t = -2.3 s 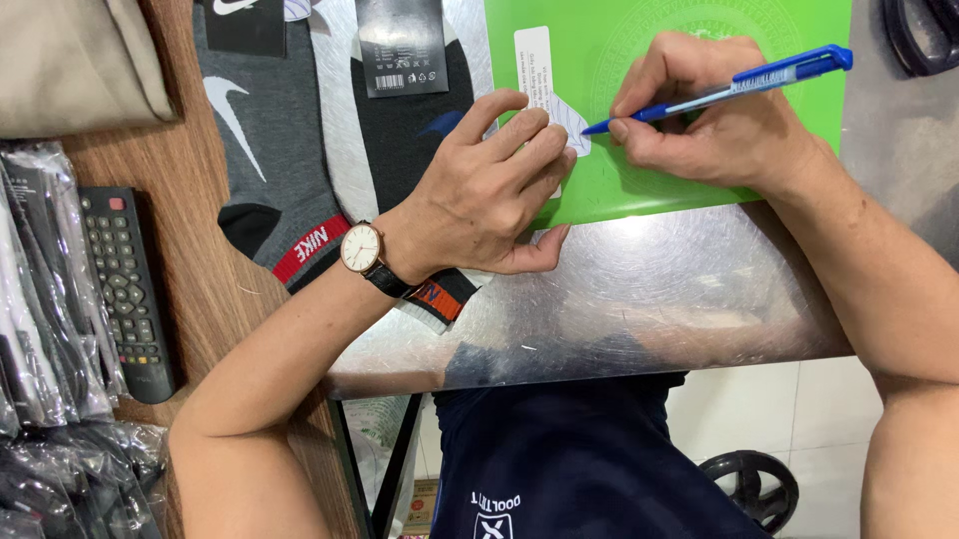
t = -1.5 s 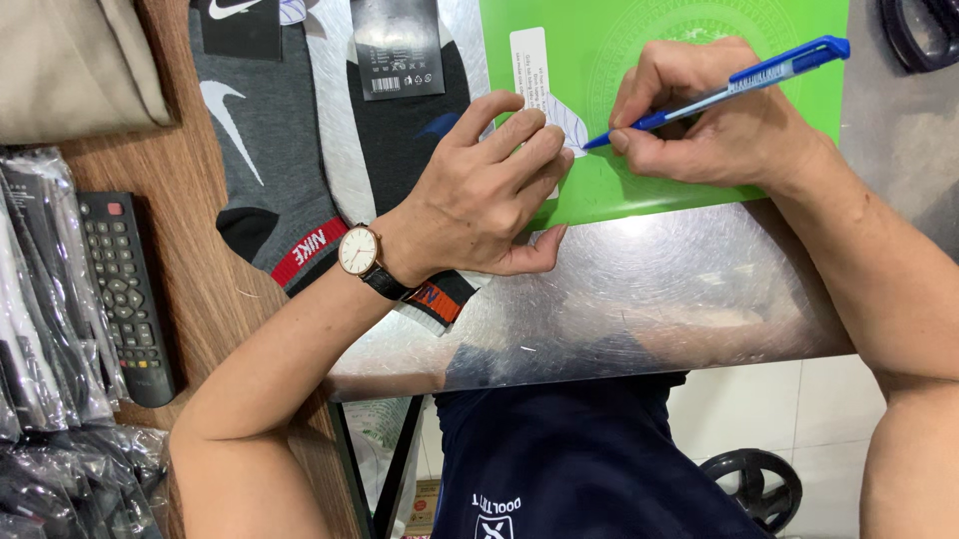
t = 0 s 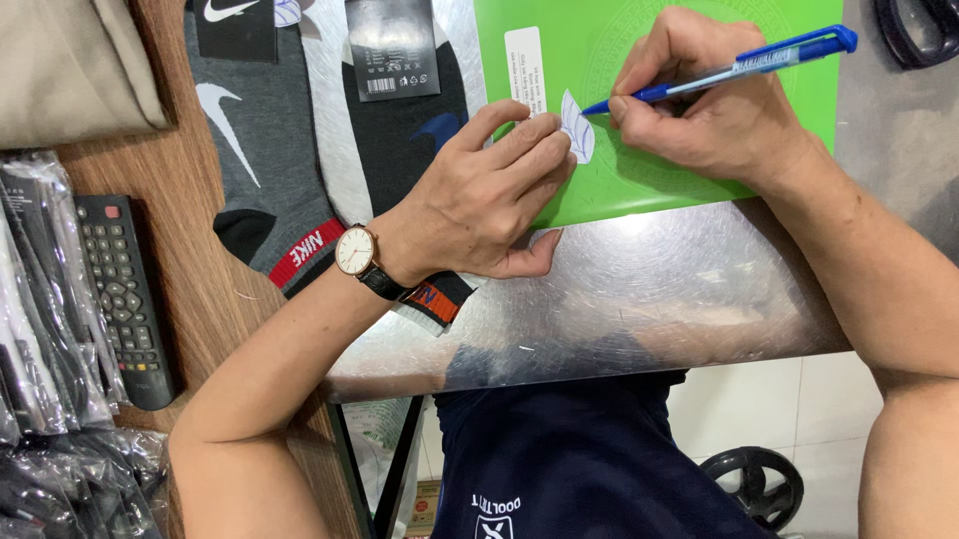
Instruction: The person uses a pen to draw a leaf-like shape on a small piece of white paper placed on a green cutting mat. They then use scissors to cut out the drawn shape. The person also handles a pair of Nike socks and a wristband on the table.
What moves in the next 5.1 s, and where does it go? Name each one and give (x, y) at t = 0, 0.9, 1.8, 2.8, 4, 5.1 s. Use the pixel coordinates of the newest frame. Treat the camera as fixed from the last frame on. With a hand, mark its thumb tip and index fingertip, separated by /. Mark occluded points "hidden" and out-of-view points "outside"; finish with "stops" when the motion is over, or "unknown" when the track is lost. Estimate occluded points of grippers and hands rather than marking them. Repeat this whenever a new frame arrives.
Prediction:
blue ballpoint pen: (721, 75) (713, 86) (713, 74) (706, 89) (704, 86) (715, 80)
right hand: (612, 104)/(643, 97) (613, 127)/(637, 115) (608, 97)/(637, 91) (603, 127)/(629, 112) (598, 126)/(625, 111) (613, 123)/(638, 111)

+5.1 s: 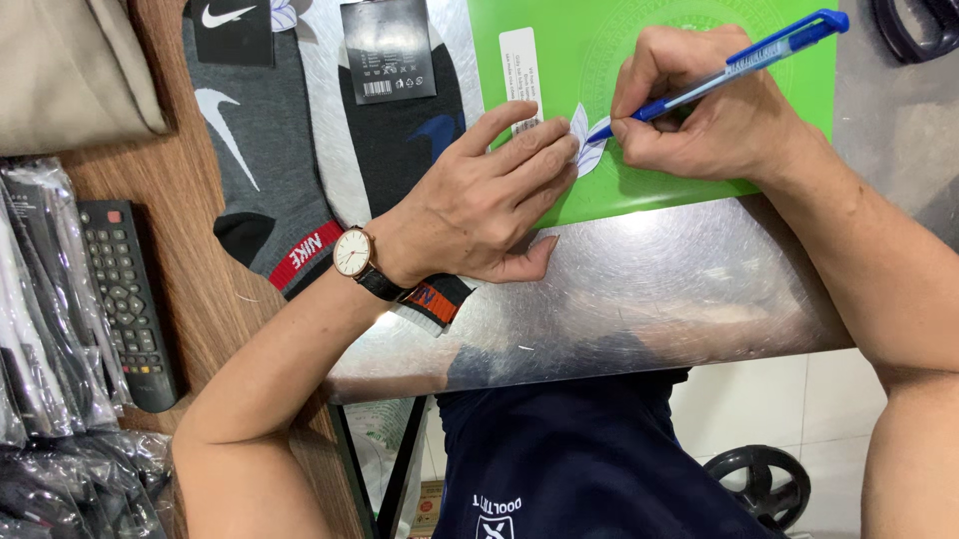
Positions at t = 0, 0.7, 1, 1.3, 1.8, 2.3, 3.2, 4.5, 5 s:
blue ballpoint pen: (718, 79) (718, 77) (717, 77) (723, 77) (721, 79) (730, 88) (717, 88) (708, 105) (712, 97)
right hand: (615, 123)/(640, 111) (609, 112)/(643, 100) (611, 111)/(642, 102) (602, 112)/(628, 100) (618, 121)/(641, 106) (621, 128)/(643, 112) (613, 133)/(640, 119) (612, 152)/(632, 141) (608, 139)/(636, 128)

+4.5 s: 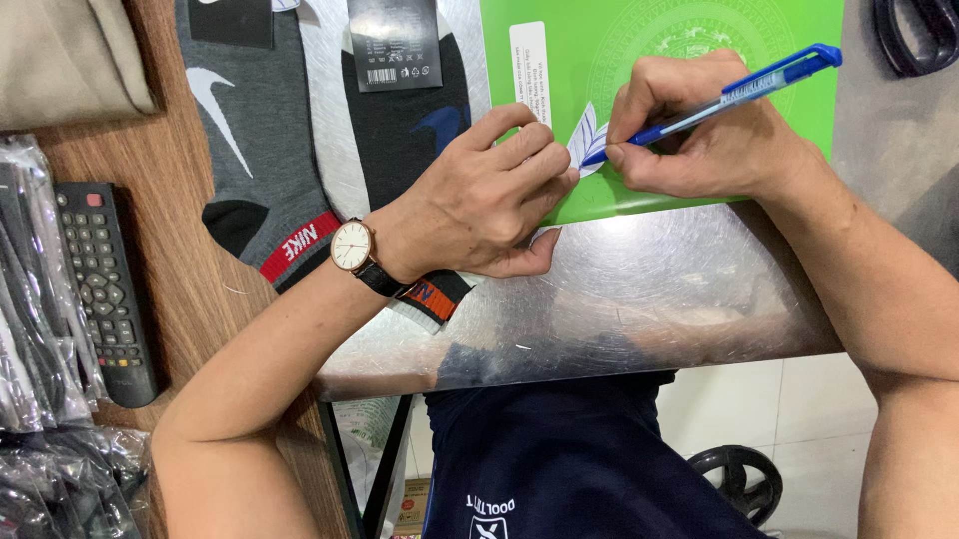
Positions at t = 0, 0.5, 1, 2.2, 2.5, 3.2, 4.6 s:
blue ballpoint pen: (712, 108) (716, 100) (711, 101) (706, 124) (702, 122) (707, 121) (732, 88)
right hand: (614, 153)/(634, 142) (610, 140)/(639, 129) (605, 135)/(633, 121) (603, 152)/(628, 136) (598, 146)/(625, 130) (605, 127)/(636, 116) (622, 111)/(654, 102)

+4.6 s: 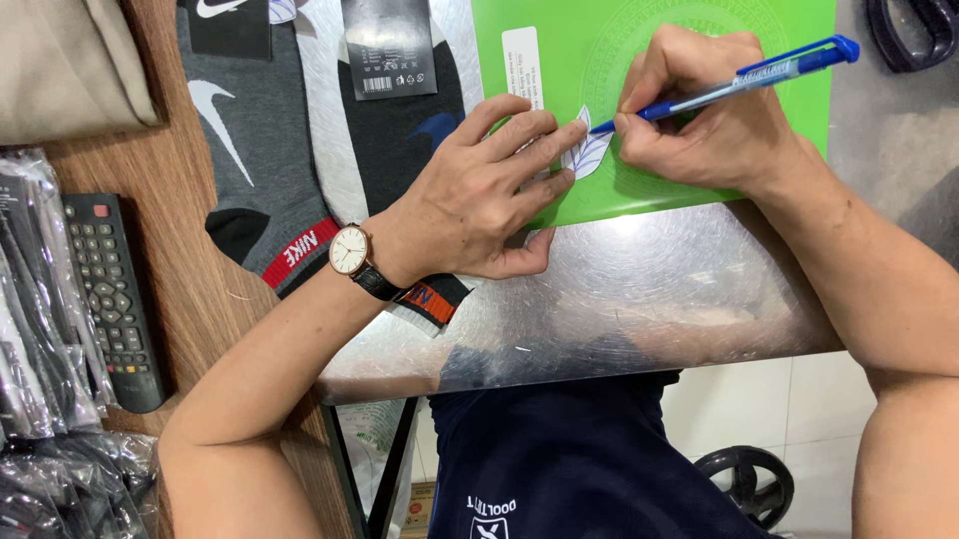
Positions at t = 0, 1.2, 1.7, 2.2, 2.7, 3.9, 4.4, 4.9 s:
blue ballpoint pen: (724, 90) (706, 104) (707, 98) (712, 93) (714, 92) (729, 86) (730, 89) (726, 96)
white paper leaf cutout: (586, 147) (572, 134) stops
left hand: (540, 232)/(560, 174) (547, 225)/(568, 159) stops
right hand: (617, 114)/(648, 105) (603, 126)/(631, 111) (601, 114)/(633, 105) (611, 95)/(640, 88) (614, 90)/(643, 83) (622, 111)/(655, 105) (621, 111)/(657, 105) (619, 124)/(653, 116)

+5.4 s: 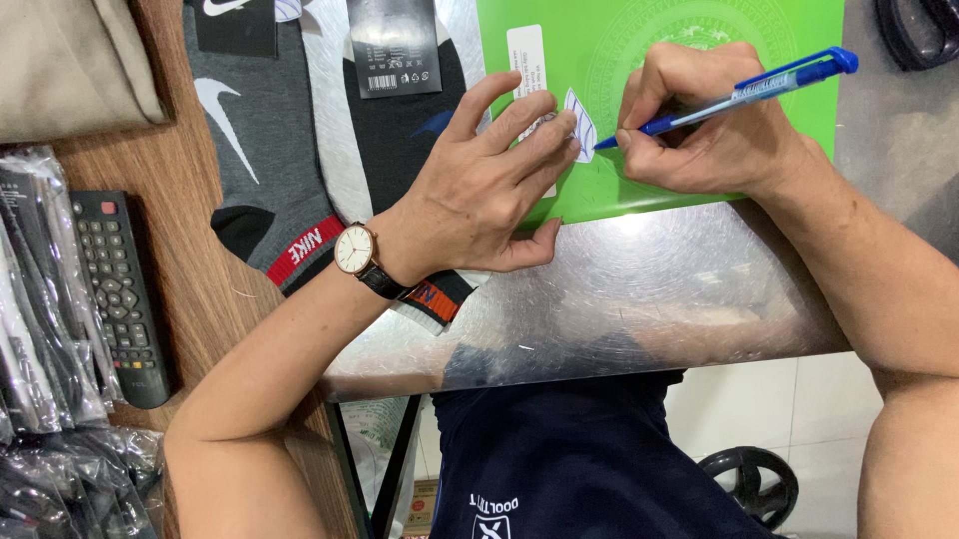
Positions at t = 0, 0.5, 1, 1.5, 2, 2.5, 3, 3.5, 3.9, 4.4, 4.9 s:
blue ballpoint pen: (725, 102) (757, 64) (751, 60) (727, 67) (733, 70) (736, 77) (731, 94) (777, 63) (800, 43) (819, 36) (797, 36)
white paper leaf cutout: (577, 126) (577, 113) (573, 130) (574, 132) (574, 133) (576, 132) (576, 130) (575, 122) (582, 129) (582, 119) (589, 107)
left hand: (547, 222)/(561, 144) (547, 222)/(575, 120) (550, 224)/(572, 122) (549, 222)/(567, 125) (551, 221)/(568, 127) (550, 220)/(568, 124) (550, 220)/(568, 124) (551, 221)/(570, 109) (545, 216)/(571, 114) (551, 214)/(560, 125) (550, 217)/(569, 125)
right hand: (618, 136)/(650, 124) (640, 82)/(670, 81) (637, 79)/(653, 71) (622, 89)/(644, 86) (621, 100)/(649, 91) (622, 98)/(651, 95) (615, 121)/(645, 111) (645, 94)/(666, 90) (658, 61)/(679, 57) (659, 54)/(675, 38) (650, 57)/(662, 42)

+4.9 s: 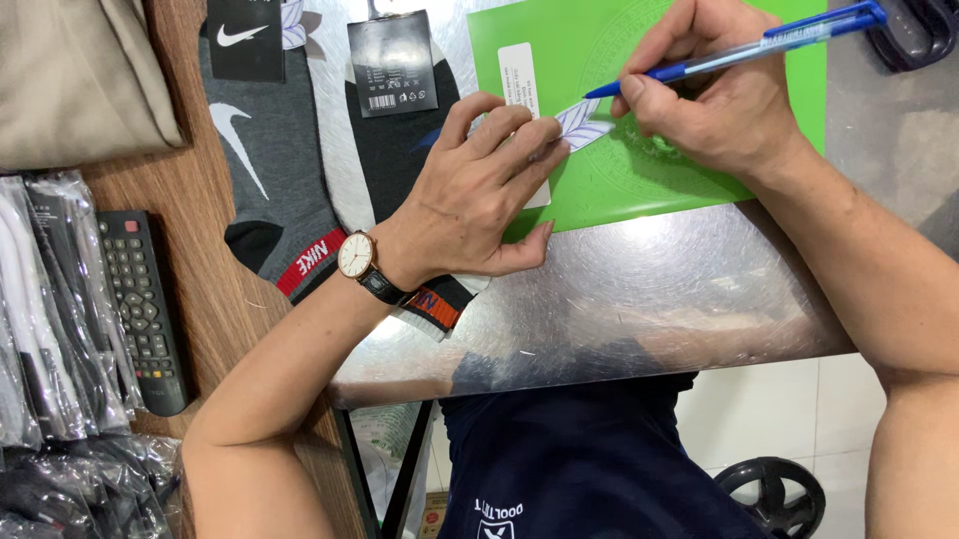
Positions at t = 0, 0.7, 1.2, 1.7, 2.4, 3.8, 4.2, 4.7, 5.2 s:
blue ballpoint pen: (736, 54) (757, 67) (683, 137) (511, 199) stops
white paper leaf cutout: (578, 124) (577, 115) (570, 126) (553, 125) (447, 50) (430, 20) (428, 33) hidden hidden
black Nike socks with orange cuff: (402, 145) (402, 145) (402, 145) (411, 206) (414, 170) (417, 159) (415, 163) (380, 210) (352, 83)
gray Nike socks with red cuff: (274, 157) (274, 157) (274, 157) (274, 157) (274, 157) (274, 157) (274, 157) (254, 178) hidden
left hand: (546, 228)/(561, 142) (549, 227)/(570, 140) (471, 93)/(474, 51) (446, 85)/(401, 56) (402, 45)/(396, 51) (418, 49)/(416, 45) (408, 54)/(414, 46) (326, 85)/(280, 9) (333, 221)/(339, 187)
right hand: (634, 78)/(645, 65) (647, 58)/(651, 47) (667, 46)/(654, 33) (558, 99)/(567, 79) outside (501, 212)/(498, 199) (461, 61)/(462, 7) (397, 73)/(404, 7) outside

